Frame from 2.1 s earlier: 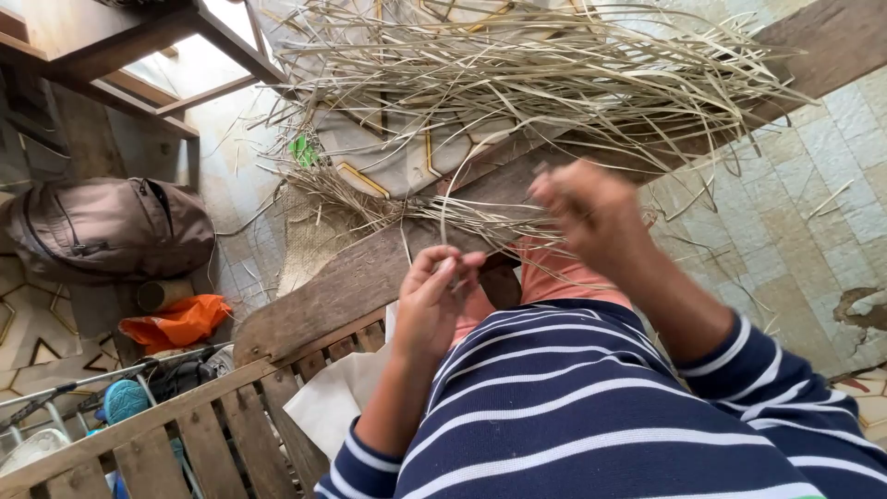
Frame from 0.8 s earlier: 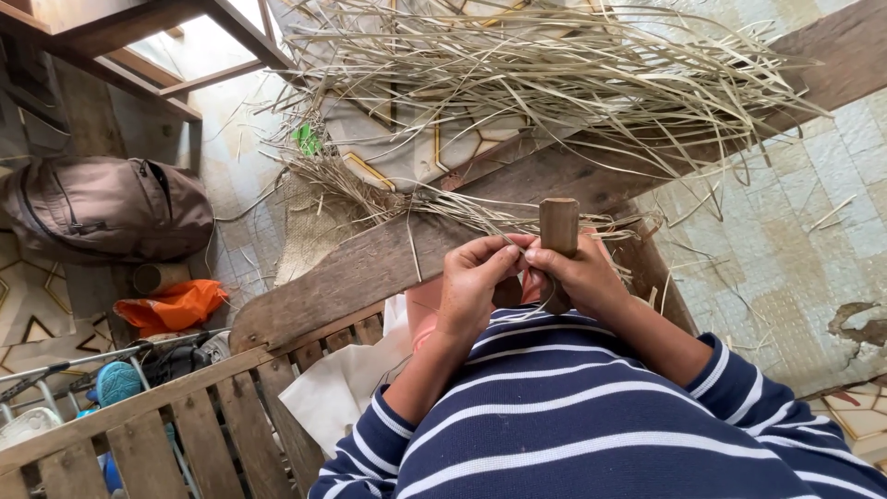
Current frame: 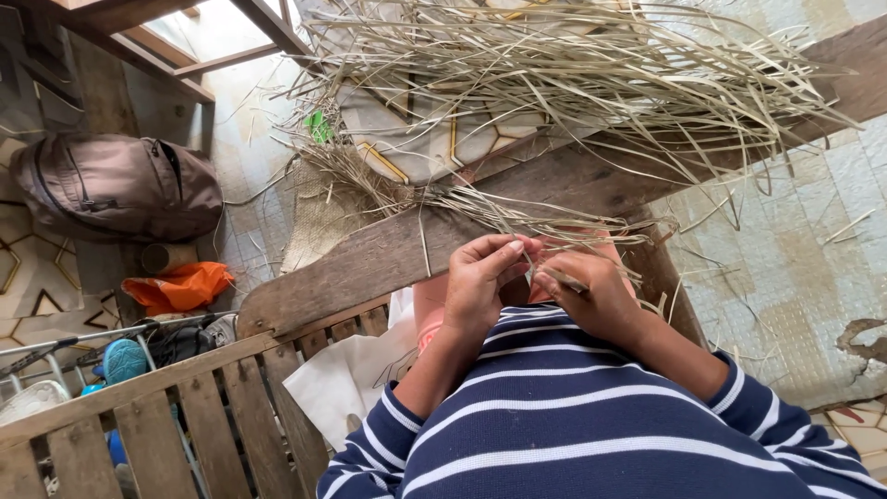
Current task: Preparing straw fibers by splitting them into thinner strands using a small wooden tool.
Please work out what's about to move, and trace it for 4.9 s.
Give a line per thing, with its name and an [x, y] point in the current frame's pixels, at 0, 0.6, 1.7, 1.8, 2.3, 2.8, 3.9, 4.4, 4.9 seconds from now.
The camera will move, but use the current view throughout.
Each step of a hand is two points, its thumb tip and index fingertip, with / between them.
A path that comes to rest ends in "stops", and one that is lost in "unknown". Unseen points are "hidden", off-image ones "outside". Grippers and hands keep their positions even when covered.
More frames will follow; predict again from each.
flat wooden tool: [565, 281] [565, 303] [576, 269] [576, 272] [555, 300] [547, 315] [554, 340] [572, 247] [560, 228]
long pale straw strand: [528, 259] [513, 259] [527, 249] [527, 248] [519, 238] [512, 234] [452, 201] [468, 200] [507, 220]
left hand: [524, 243]/[524, 238] [501, 238]/[502, 233] [539, 256]/[538, 248] [538, 253]/[536, 247] [531, 255]/[532, 248] [521, 250]/[522, 245] [435, 174]/[437, 170] [448, 161]/[447, 154] [495, 201]/[494, 189]
right hand: [533, 276]/[533, 282] [539, 300]/[541, 307] [535, 273]/[538, 295] [533, 275]/[534, 297] [527, 291]/[535, 297] [525, 302]/[536, 305] [529, 335]/[544, 330] [536, 257]/[534, 253] [521, 241]/[522, 250]

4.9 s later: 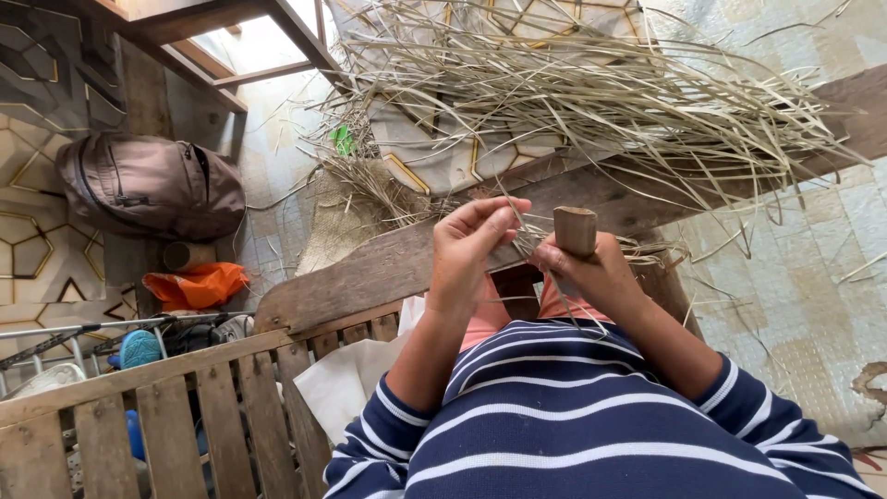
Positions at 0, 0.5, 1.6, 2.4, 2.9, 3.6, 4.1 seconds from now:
flat wooden tool: [574, 240] [574, 254] [601, 241] [540, 239] [536, 188] [606, 127] [531, 283]
long pale straw strand: [524, 229] [513, 228] [576, 215] [595, 191] [589, 170] [553, 204] [574, 186]
left hand: [514, 210]/[513, 199] [514, 214]/[516, 203] [564, 265]/[562, 237] [532, 272]/[531, 273] [536, 273]/[535, 274] [489, 283]/[492, 285] [503, 276]/[500, 281]
right hand: [535, 250]/[536, 259] [537, 262]/[539, 265] [549, 251]/[557, 236] [529, 241]/[544, 245] [529, 194]/[546, 208] [587, 132]/[599, 143] [504, 268]/[500, 261]

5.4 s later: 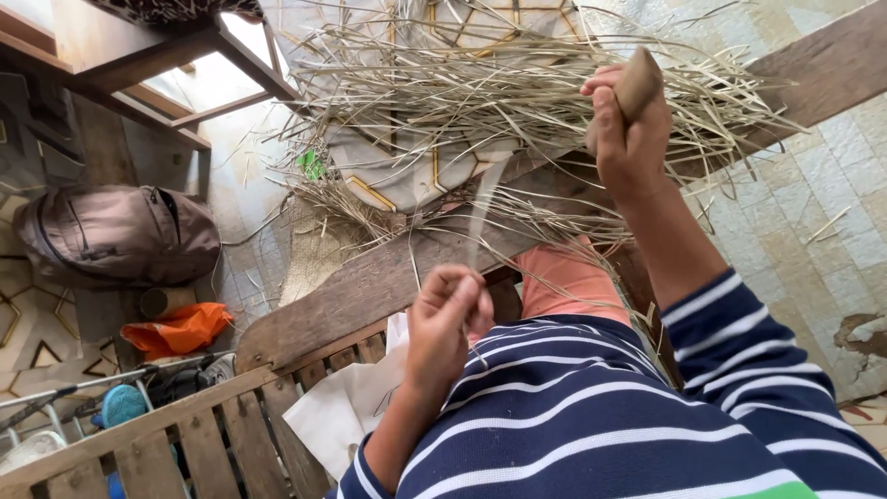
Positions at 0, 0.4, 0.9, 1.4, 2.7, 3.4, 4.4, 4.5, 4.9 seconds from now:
flat wooden tool: [626, 97] [515, 240] [568, 299] [540, 254] [551, 259] [550, 276] stops
long pale straw strand: [480, 215] [473, 240] [461, 248] [505, 260] [515, 272] [508, 272] [513, 277] stops
left hand: [472, 279]/[477, 276] [480, 246]/[480, 236] [443, 228]/[436, 228] [502, 260]/[501, 254] [517, 270]/[510, 262] [511, 274]/[502, 271] [513, 277]/[508, 268] stops
right hand: [599, 92]/[586, 97] [482, 259]/[482, 259] [567, 326]/[570, 326] [508, 273]/[512, 283] [518, 276]/[516, 284] [511, 288]/[521, 300] [513, 280]/[517, 289] [516, 284]/[519, 294] [523, 289]/[530, 294]

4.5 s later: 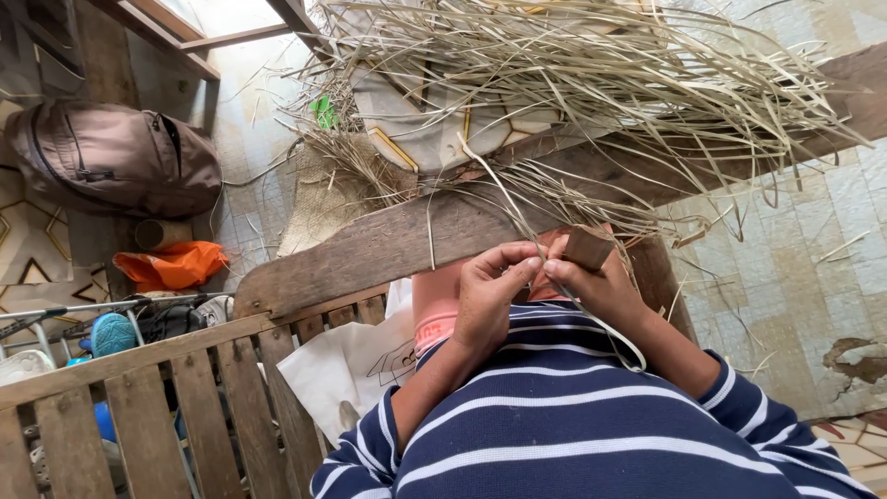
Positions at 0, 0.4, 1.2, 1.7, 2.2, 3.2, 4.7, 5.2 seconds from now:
flat wooden tool: [583, 255] [582, 258] [582, 266] [584, 252] [573, 254] [582, 260] [557, 295] [714, 138]
long pale straw strand: [542, 258] [541, 261] [538, 259] [536, 255] [534, 256] [539, 262] [491, 226] [597, 195]
left hand: [544, 260]/[538, 249] [543, 261]/[541, 253] [526, 244]/[540, 255] [536, 262]/[534, 255] [531, 256]/[529, 250] [532, 253]/[536, 253] [495, 228]/[492, 225] [561, 237]/[571, 242]
right hand: [543, 266]/[544, 277] [549, 272]/[555, 278] [541, 276]/[545, 279] [536, 262]/[541, 252] [536, 268]/[541, 276] [539, 271]/[542, 280] [527, 296]/[531, 301] [639, 143]/[651, 148]

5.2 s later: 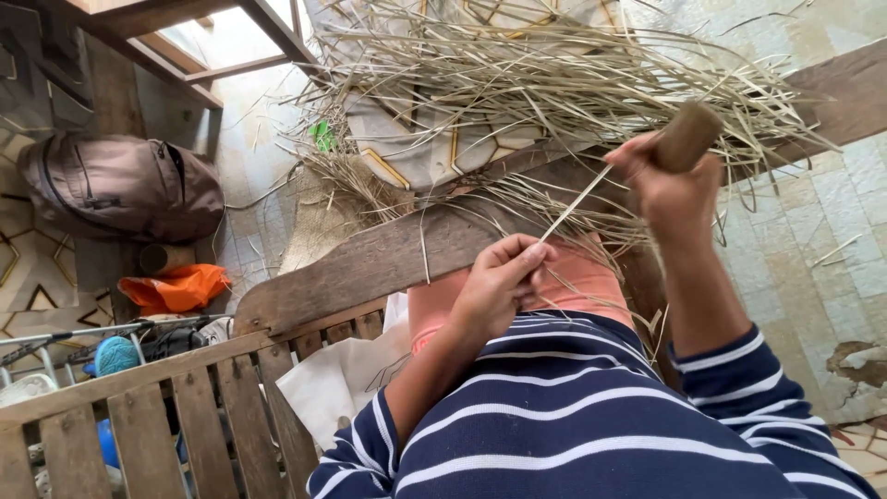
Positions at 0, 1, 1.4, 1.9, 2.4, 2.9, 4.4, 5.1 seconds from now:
flat wooden tool: [679, 147] [541, 231] [633, 114] [795, 83] [554, 207] [524, 178] [547, 196] [544, 280]
long pale straw strand: [575, 204] [570, 181] [562, 206] [608, 227] [535, 235] [513, 247] [480, 212] [364, 242]
left hand: [543, 245]/[553, 249] [526, 263]/[522, 278] [505, 307]/[485, 334] [471, 359]/[465, 374] [472, 288]/[483, 284] [482, 332]/[471, 351] [410, 248]/[410, 235] [307, 232]/[299, 226]
right hand: [611, 153]/[623, 158] [520, 236]/[534, 238] [620, 112]/[607, 133] [811, 46]/[756, 81] [521, 190]/[509, 226] [510, 161]/[526, 198] [519, 212]/[511, 203] [537, 293]/[546, 295]

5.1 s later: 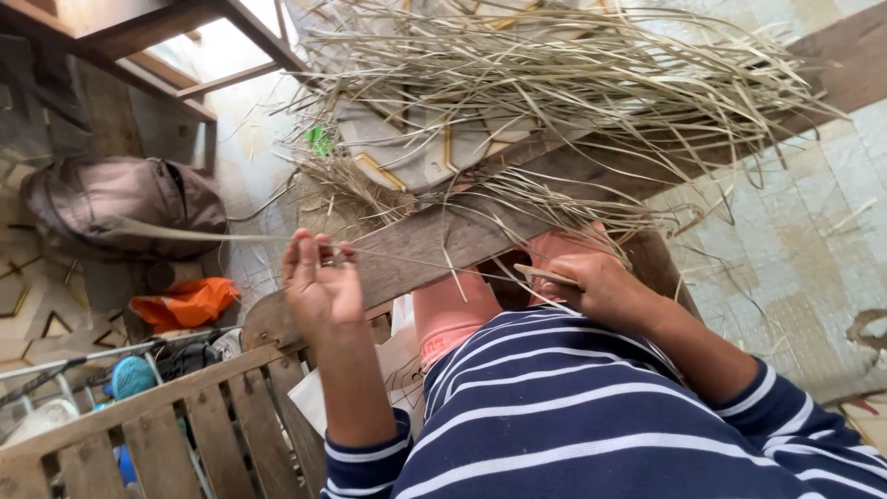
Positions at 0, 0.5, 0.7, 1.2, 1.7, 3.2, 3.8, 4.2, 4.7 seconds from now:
flat wooden tool: [549, 276] outside [792, 388] hidden hidden [716, 260] [657, 252] [643, 248] [648, 275]
curved pale straw strand: hidden hidden hidden hidden hidden [659, 212] [615, 194] [605, 200] [600, 215]
left hand: [306, 245]/[297, 240] [372, 209]/[364, 200] [411, 204]/[408, 191] [507, 224]/[510, 211] [510, 242]/[518, 234] [559, 269]/[567, 261] [613, 282]/[605, 267] [608, 272]/[601, 265] [606, 289]/[604, 277]
right hand: [542, 289]/[552, 291] outside [791, 412]/[790, 422] [687, 497]/outside outside [681, 245]/[682, 247] [610, 256]/[620, 253] [600, 259]/[618, 272] [662, 300]/[671, 299]

